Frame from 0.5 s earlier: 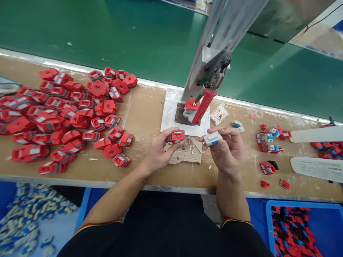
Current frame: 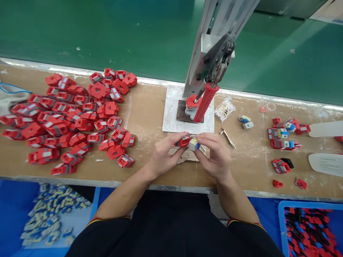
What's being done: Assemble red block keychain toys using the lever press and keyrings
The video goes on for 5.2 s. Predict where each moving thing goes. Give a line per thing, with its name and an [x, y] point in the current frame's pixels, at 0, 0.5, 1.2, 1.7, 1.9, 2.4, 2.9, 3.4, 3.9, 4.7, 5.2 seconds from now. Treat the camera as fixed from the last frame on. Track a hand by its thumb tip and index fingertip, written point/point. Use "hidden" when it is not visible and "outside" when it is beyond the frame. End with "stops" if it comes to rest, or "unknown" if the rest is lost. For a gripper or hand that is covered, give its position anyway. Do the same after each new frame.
red toy body block: [183, 141] [180, 137] [199, 163] [206, 166] [206, 169] [176, 151] [185, 117] [186, 116] [181, 109] [178, 99] [183, 103]
grey, blue and yellow toy head: [194, 144] [184, 146] [203, 174] [214, 181] [214, 185] [178, 168] hidden hidden hidden [181, 93] [190, 97]
assembled red robot toy: [191, 104] [191, 104] [191, 104] [191, 104] [191, 104] [191, 104] [191, 104] [191, 104] [218, 103] [231, 84] [270, 71]
red-handled press lever: [205, 103] [205, 103] [205, 103] [205, 103] [205, 103] [205, 103] [217, 117] hidden hidden hidden hidden
left hand: [185, 146]/[190, 134] [189, 155]/[189, 138] [203, 181]/[203, 158] [211, 189]/[203, 156] [210, 192]/[200, 164] [181, 172]/[178, 145] [184, 129]/[188, 122] [181, 128]/[188, 121] [184, 120]/[186, 109] [192, 98]/[191, 93] [195, 103]/[193, 99]
right hand: [195, 148]/[194, 142] [187, 153]/[179, 152] [210, 155]/[186, 156] [225, 162]/[192, 157] [224, 161]/[195, 161] [224, 156]/[204, 138] [259, 157]/[213, 144] unknown

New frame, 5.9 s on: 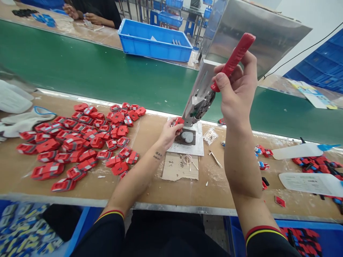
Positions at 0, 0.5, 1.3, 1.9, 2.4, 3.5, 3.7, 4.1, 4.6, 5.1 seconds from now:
red toy body block: [179, 122] [182, 123] [184, 124] [188, 130] stops
red-handled press lever: [234, 61] [235, 60] [236, 58] [218, 131] [212, 140] [201, 137] [200, 136] [196, 134] [195, 131] [196, 130]
left hand: [185, 124]/[180, 119] [184, 128]/[174, 119] [186, 130]/[183, 120] [189, 134]/[188, 126] [190, 134]/[189, 125] [190, 134]/[190, 125] [190, 134]/[190, 125] [190, 135]/[191, 126] [189, 134]/[190, 126] [130, 158]/[133, 151]
right hand: [216, 74]/[229, 46] [215, 76]/[230, 51] [216, 75]/[227, 46] [202, 126]/[202, 121] [201, 133]/[197, 133] [200, 144]/[192, 136] [200, 143]/[193, 137] [193, 143]/[191, 144] [186, 138]/[186, 139] [217, 146]/[211, 144]

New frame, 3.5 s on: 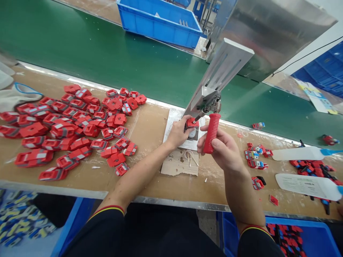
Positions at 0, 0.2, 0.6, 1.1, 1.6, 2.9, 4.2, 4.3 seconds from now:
red-handled press lever: [211, 133] [210, 133] [203, 129] [201, 126] stops
red toy body block: hidden hidden hidden hidden [128, 149] [174, 135] [187, 153] [187, 152]
thin wooden swab stick: hidden hidden hidden hidden hidden [191, 151] [201, 152] [201, 152]
left hand: [193, 129]/[194, 119] [193, 129]/[194, 119] [192, 130]/[195, 120] [192, 129]/[193, 121] [127, 150]/[131, 142] [175, 137]/[171, 130] [190, 159]/[188, 147] [190, 159]/[188, 147]
right hand: [209, 142]/[199, 132] [210, 140]/[200, 133] [201, 139]/[197, 141] [190, 133]/[190, 134] [222, 145]/[215, 142] [192, 152]/[191, 155] [206, 151]/[211, 154] [206, 151]/[211, 154]

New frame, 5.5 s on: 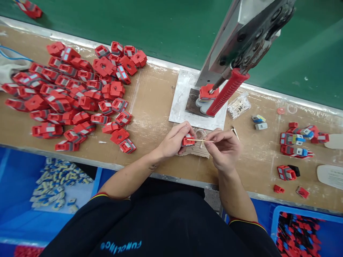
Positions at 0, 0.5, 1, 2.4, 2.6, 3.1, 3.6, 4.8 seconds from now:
red toy body block: [188, 141] [188, 141] [187, 140] [190, 133] [193, 136] [192, 136] [191, 135] [185, 129]
thin wooden swab stick: [200, 141] [199, 140] [201, 139] [216, 137] [207, 140] [203, 140] [205, 139] [212, 140]
left hand: [195, 124]/[192, 136] [194, 123]/[191, 137] [193, 123]/[191, 136] [200, 142]/[195, 128] [201, 144]/[198, 133] [201, 144]/[197, 133] [198, 142]/[196, 131] [193, 135]/[190, 122]
right hand: [203, 140]/[212, 144] [201, 140]/[209, 145] [204, 139]/[212, 144] [226, 138]/[233, 141] [214, 140]/[220, 142] [209, 139]/[215, 142] [210, 138]/[216, 142] [255, 127]/[266, 124]

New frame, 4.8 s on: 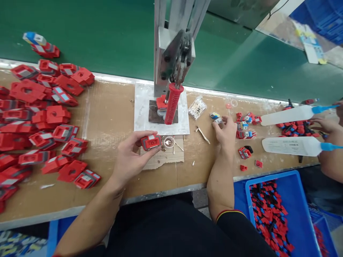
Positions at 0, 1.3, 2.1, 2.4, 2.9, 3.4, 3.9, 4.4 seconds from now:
red toy body block: [151, 143] [156, 152] [153, 160] [156, 161] [163, 166] [166, 169] [169, 167] [171, 171]
grey, blue and yellow toy head: [218, 122] [169, 155] [160, 161] [161, 153] [162, 153] [164, 157] [166, 153] [167, 158]
left hand: [160, 146]/[154, 134] [163, 160]/[164, 140] [155, 167]/[155, 149] [163, 166]/[163, 140] [171, 186]/[166, 144] [177, 179]/[167, 150] [172, 176]/[164, 146] [174, 180]/[167, 152]
right hand: [215, 123]/[221, 119] [170, 160]/[170, 146] [161, 168]/[159, 162] [168, 158]/[160, 146] [162, 175]/[164, 144] [167, 165]/[165, 152] [169, 179]/[168, 145] [170, 177]/[168, 151]

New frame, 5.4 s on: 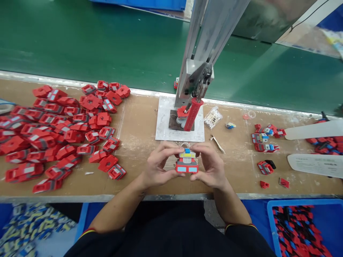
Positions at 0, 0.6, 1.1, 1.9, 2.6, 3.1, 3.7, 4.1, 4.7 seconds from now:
red toy body block: [183, 112] [183, 112] [183, 112] [183, 112] [187, 112] [229, 97] [258, 97] stops
grey, blue and yellow toy head: [182, 121] [182, 121] [182, 121] [182, 121] [188, 122] [235, 91] hidden hidden [278, 94]
red-handled press lever: [192, 115] [192, 115] [192, 115] [237, 118] hidden hidden hidden hidden [219, 126]
red toy body block: [187, 168] [166, 142] [156, 144] [169, 128] [174, 127] [148, 130] [160, 116] [177, 112] [184, 112]
grey, blue and yellow toy head: [188, 155] [165, 132] [155, 134] [176, 125] [180, 124] [147, 119] hidden hidden hidden
left hand: [186, 176]/[185, 150] [165, 152]/[162, 128] [161, 142]/[159, 131] [177, 132]/[179, 124] [180, 132]/[182, 123] [148, 122]/[146, 114] [174, 118]/[166, 104] [179, 119]/[180, 108] [184, 117]/[185, 105]
right hand: [192, 180]/[192, 148] [212, 145]/[210, 143] [217, 140]/[215, 140] unknown

